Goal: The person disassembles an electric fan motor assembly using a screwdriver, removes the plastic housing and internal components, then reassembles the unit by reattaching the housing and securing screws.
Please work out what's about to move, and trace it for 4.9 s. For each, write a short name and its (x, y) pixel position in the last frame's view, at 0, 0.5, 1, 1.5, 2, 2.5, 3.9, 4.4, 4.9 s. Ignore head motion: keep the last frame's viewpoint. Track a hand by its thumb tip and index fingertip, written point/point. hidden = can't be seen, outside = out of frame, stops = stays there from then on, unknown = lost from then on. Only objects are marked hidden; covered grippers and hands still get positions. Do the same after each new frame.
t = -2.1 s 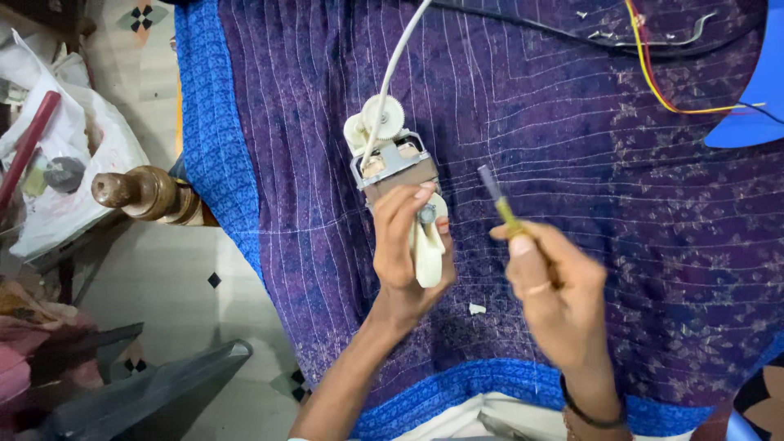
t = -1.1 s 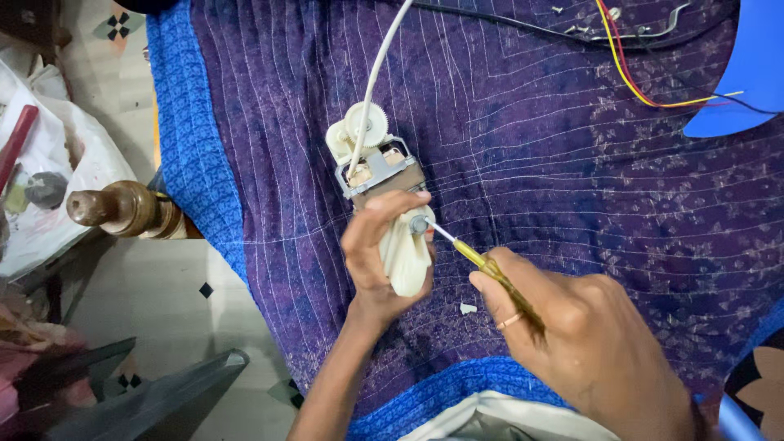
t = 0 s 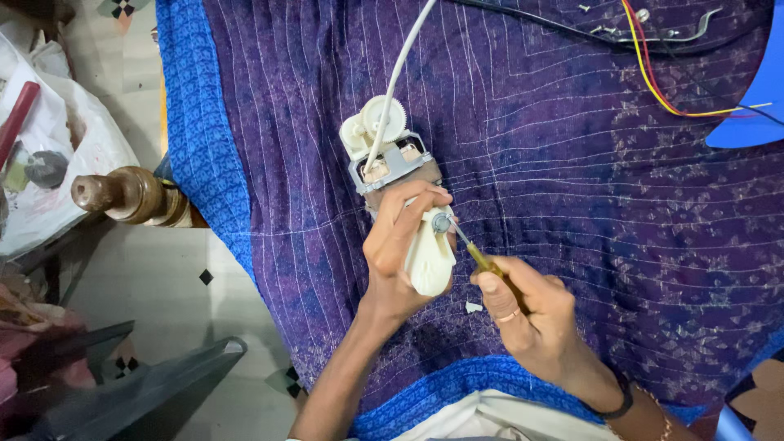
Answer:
yellow-handled screwdriver: (486, 266) (486, 255) (475, 242) (488, 238) (463, 241) (479, 228) (461, 246) (456, 240) (476, 231)
fan motor with gears and cable: (394, 169) (391, 169) (386, 167) (380, 166) (382, 168) (387, 165) (378, 171) (376, 165) (384, 172)
white plastic pivot housing: (430, 257) (426, 255) (416, 251) (408, 256) (407, 261) (421, 254) (394, 258) (388, 247) (385, 245)
left hand: (446, 226)/(437, 190) (442, 219)/(435, 189) (435, 216)/(428, 186) (431, 219)/(422, 191) (428, 233)/(421, 196) (443, 226)/(434, 197) (417, 250)/(410, 196) (422, 226)/(413, 190) (415, 250)/(427, 207)
right hand: (485, 279)/(474, 273) (475, 262)/(487, 235) (474, 247)/(486, 228) (481, 255)/(471, 251) (477, 247)/(468, 278) (489, 243)/(489, 212) (459, 253)/(464, 234) (450, 247)/(461, 231) (463, 244)/(476, 231)

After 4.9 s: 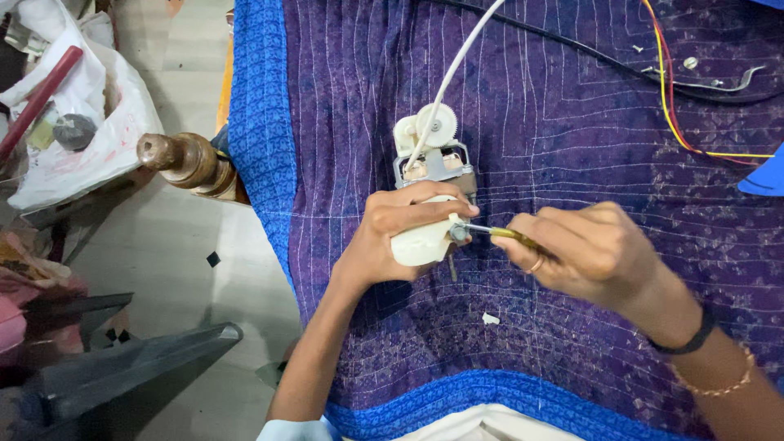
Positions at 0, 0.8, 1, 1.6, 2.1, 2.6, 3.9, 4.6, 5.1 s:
yellow-handled screwdriver: (514, 236) (495, 198) (480, 195) (482, 221) (520, 144) (617, 75) (619, 113) (613, 145) (613, 145)
fan motor with gears and cable: (434, 169) (441, 172) (439, 170) (433, 164) (437, 166) (464, 134) (470, 140) (458, 143) (466, 150)
white plastic pivot housing: (424, 239) (430, 251) (425, 251) (416, 244) (428, 250) (517, 115) (544, 165) (489, 154) (485, 172)
small wire retaining clip: hidden hidden hidden hidden (498, 134) (589, 75) (586, 100) hidden hidden
left hand: (450, 248)/(472, 207) (449, 263)/(465, 223) (449, 263)/(467, 223) (446, 253)/(465, 207) (451, 258)/(468, 212) (546, 146)/(539, 117) (553, 175)/(551, 142) (526, 171)/(522, 141) (520, 186)/(524, 149)
right hand: (500, 247)/(514, 237) (488, 211)/(496, 156) (473, 197)/(483, 152) (467, 233)/(500, 234) (518, 152)/(546, 184) (615, 91)/(607, 77) (591, 106)/(592, 101) (523, 144)/(539, 118) (546, 148)/(536, 113)

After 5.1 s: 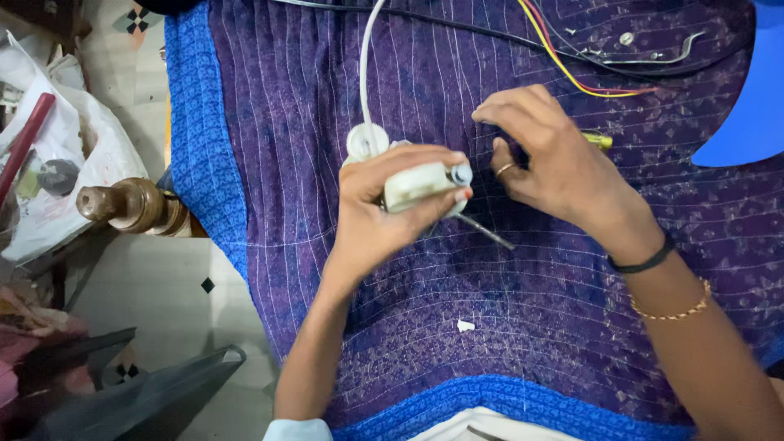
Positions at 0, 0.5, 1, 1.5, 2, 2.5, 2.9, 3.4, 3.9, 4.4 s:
fan motor with gears and cable: (398, 165) (403, 173) (403, 172) (408, 174) (416, 195) (397, 201) (427, 200) (432, 209) (427, 200) (426, 193)
white plastic pivot housing: (421, 185) (422, 200) (427, 206) (431, 216) (424, 169) (432, 217) (491, 272) (473, 279) (508, 253) (483, 244)
small metal washer: (461, 174) (466, 195) (471, 204) (521, 160) (522, 165) (523, 171) stops
left hand: (460, 195)/(457, 157) (455, 215)/(455, 171) (447, 229)/(459, 179) (467, 228)/(469, 189) (457, 173)/(458, 139) (480, 273)/(457, 144) (529, 334)/(524, 194) (495, 309)/(513, 202) (499, 220)/(480, 176) (493, 213)/(487, 175)
right hand: (493, 147)/(475, 113) (471, 222)/(459, 182) (472, 223)/(470, 199) (514, 172)/(504, 149) (514, 161)/(449, 170) (469, 203)/(443, 201) (531, 252)/(500, 236) (525, 254)/(495, 226) (493, 253)/(531, 279) (480, 246)/(524, 281)

